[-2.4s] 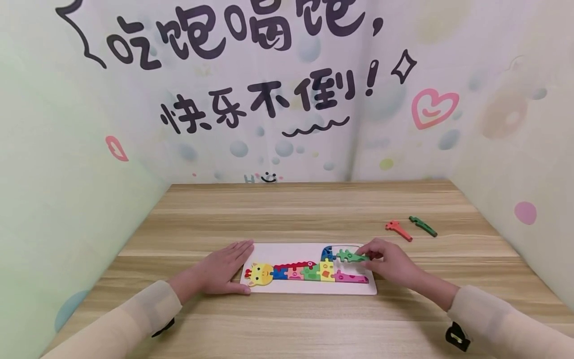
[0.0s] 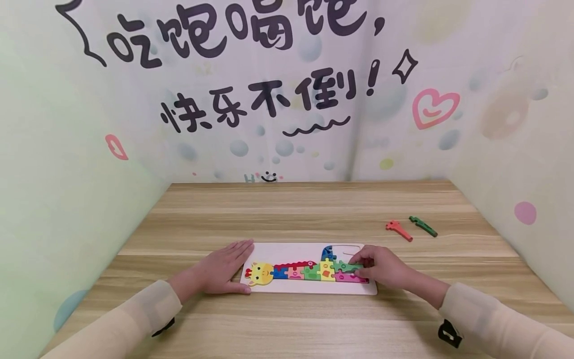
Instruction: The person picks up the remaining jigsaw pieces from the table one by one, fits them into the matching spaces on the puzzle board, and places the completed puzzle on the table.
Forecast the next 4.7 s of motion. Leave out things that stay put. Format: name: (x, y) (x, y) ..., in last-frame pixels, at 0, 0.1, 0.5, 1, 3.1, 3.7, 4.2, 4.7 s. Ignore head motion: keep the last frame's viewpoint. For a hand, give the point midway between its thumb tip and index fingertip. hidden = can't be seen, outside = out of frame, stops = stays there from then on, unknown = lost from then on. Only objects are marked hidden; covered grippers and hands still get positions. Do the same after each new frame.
right hand: (351, 268) (351, 269) (351, 269) (351, 268) (390, 224) (400, 224) (401, 228) (400, 232)

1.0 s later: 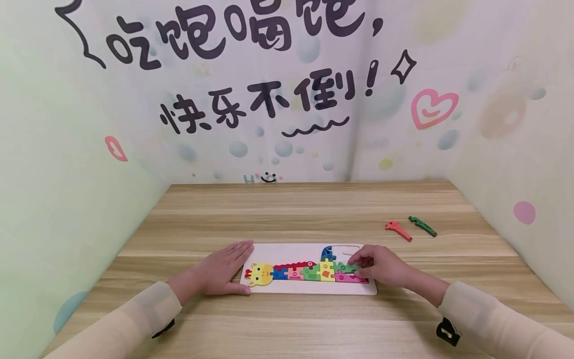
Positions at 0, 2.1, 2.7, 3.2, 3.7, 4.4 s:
right hand: (350, 268) (389, 224) (399, 224) (400, 228) (399, 232) (399, 234)

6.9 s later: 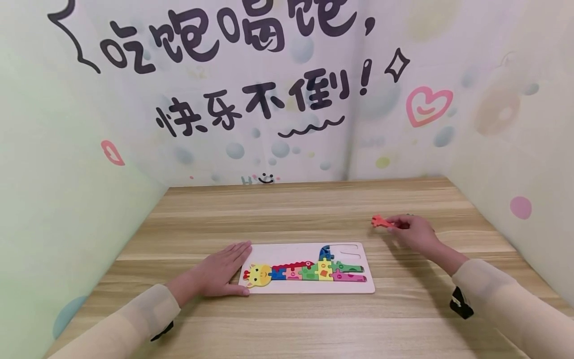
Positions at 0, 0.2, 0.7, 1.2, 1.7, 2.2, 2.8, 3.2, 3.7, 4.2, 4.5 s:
orange puzzle piece: (383, 222) (379, 222) (369, 225) (360, 232) (353, 239) (348, 245) (343, 249) (343, 252) stops
right hand: (386, 225) (382, 225) (372, 228) (363, 233) (356, 241) (351, 246) (346, 251) (344, 253) stops

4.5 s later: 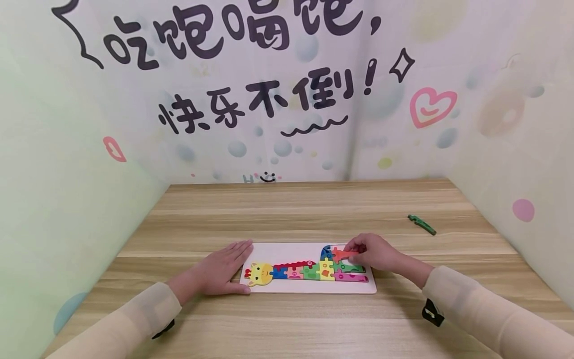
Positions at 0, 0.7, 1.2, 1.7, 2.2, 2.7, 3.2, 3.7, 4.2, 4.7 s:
right hand: (346, 256) (345, 257) (346, 254) (350, 249) (361, 238) (377, 225) (398, 217) (415, 213) (422, 214) (422, 218)

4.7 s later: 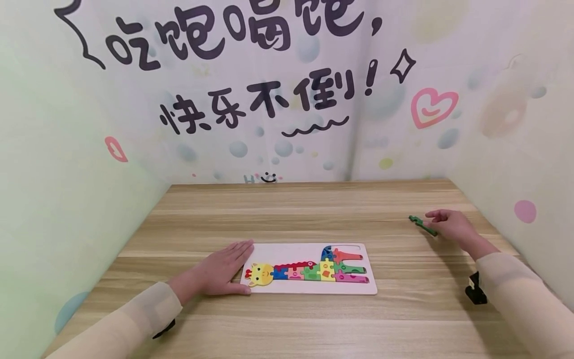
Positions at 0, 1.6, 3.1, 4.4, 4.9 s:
dark green puzzle piece: (423, 225) (422, 222) (416, 214) (375, 219) (363, 224)
right hand: (423, 219) (422, 226) (417, 219) (377, 221) (366, 226)

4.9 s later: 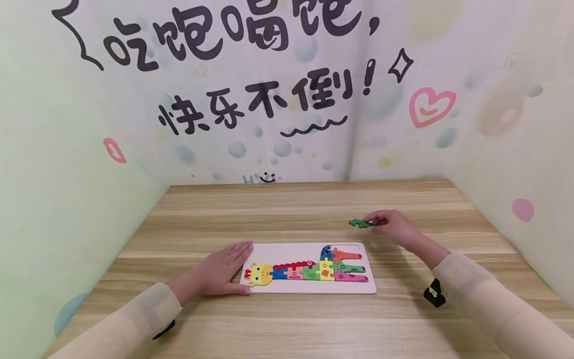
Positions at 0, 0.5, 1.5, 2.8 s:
dark green puzzle piece: (361, 223) (352, 230) (342, 239) (341, 246)
right hand: (364, 225) (355, 231) (344, 241) (342, 247)

